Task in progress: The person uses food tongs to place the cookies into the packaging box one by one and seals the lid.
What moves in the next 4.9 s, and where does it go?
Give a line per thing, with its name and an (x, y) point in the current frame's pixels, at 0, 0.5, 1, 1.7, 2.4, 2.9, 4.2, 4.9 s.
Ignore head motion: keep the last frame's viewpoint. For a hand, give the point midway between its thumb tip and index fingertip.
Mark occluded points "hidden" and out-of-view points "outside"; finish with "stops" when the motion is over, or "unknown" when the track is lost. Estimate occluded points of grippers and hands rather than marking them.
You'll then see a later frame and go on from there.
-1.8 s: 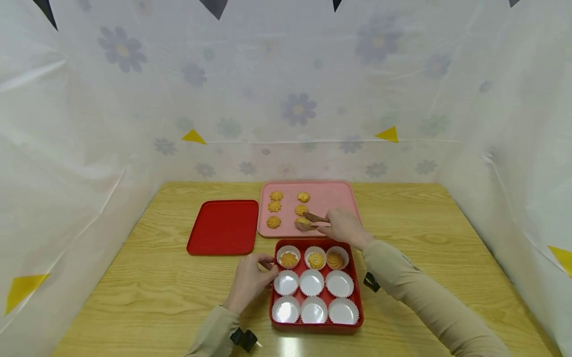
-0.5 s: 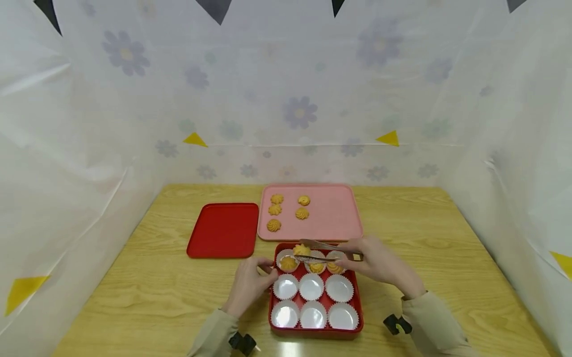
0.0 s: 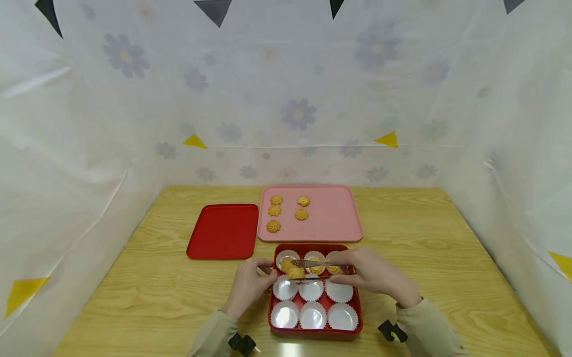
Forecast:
metal food tongs: (321, 271) (315, 278) (311, 280) (321, 262) (324, 222) (319, 215) stops
golden swirl cookie: (295, 272) (290, 282) (287, 285) (286, 290) stops
right hand: (329, 274) (329, 285) (323, 287) (330, 271) (335, 235) (329, 225) (324, 223) (324, 223)

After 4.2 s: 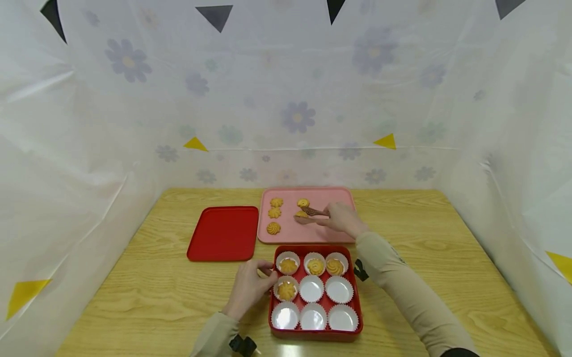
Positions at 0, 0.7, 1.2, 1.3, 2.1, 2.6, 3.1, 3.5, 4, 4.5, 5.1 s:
metal food tongs: (316, 215) (316, 215) (316, 216) (316, 216) (329, 228) (341, 250) (340, 278) (336, 282) (336, 283) (336, 282) (339, 257)
golden swirl cookie: (301, 215) (301, 215) (300, 215) (300, 215) (307, 223) (312, 247) (312, 282) (310, 286) (310, 287) (309, 292) (309, 292)
right hand: (324, 224) (324, 224) (325, 225) (325, 226) (339, 239) (346, 259) (347, 281) (345, 284) (344, 284) (344, 283) (347, 268)

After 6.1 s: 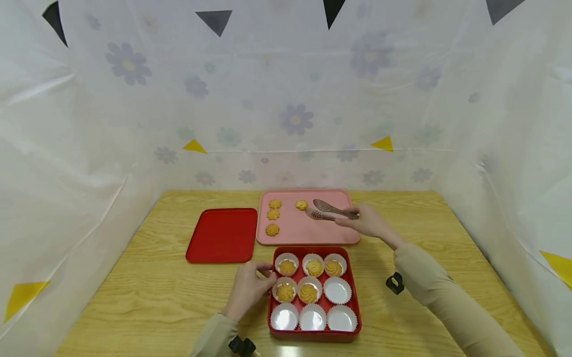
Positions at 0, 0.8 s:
metal food tongs: (333, 211) (321, 203)
right hand: (341, 218) (328, 210)

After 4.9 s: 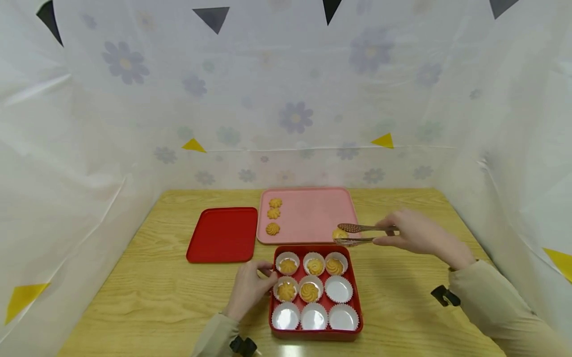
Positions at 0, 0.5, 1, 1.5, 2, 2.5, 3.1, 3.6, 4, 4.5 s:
metal food tongs: (366, 234) (366, 268) (362, 277) (360, 279) (358, 281) (356, 276) (345, 251) (337, 244) (314, 227) (294, 223)
golden swirl cookie: (340, 235) (340, 270) (338, 282) (336, 284) (335, 287) stops
right hand: (378, 244) (377, 276) (374, 285) (371, 287) (370, 289) (364, 282) (351, 260) (344, 253) (324, 238) (304, 227)

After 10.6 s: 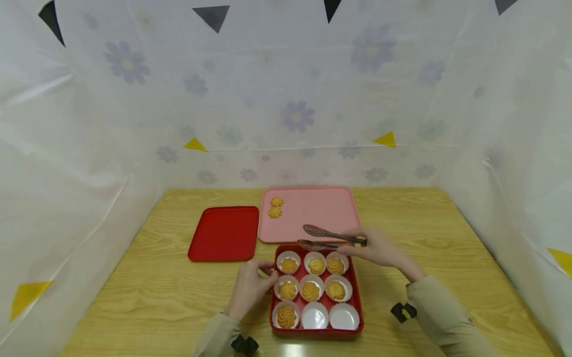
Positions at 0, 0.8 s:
metal food tongs: (333, 239) (304, 214)
right hand: (340, 249) (316, 223)

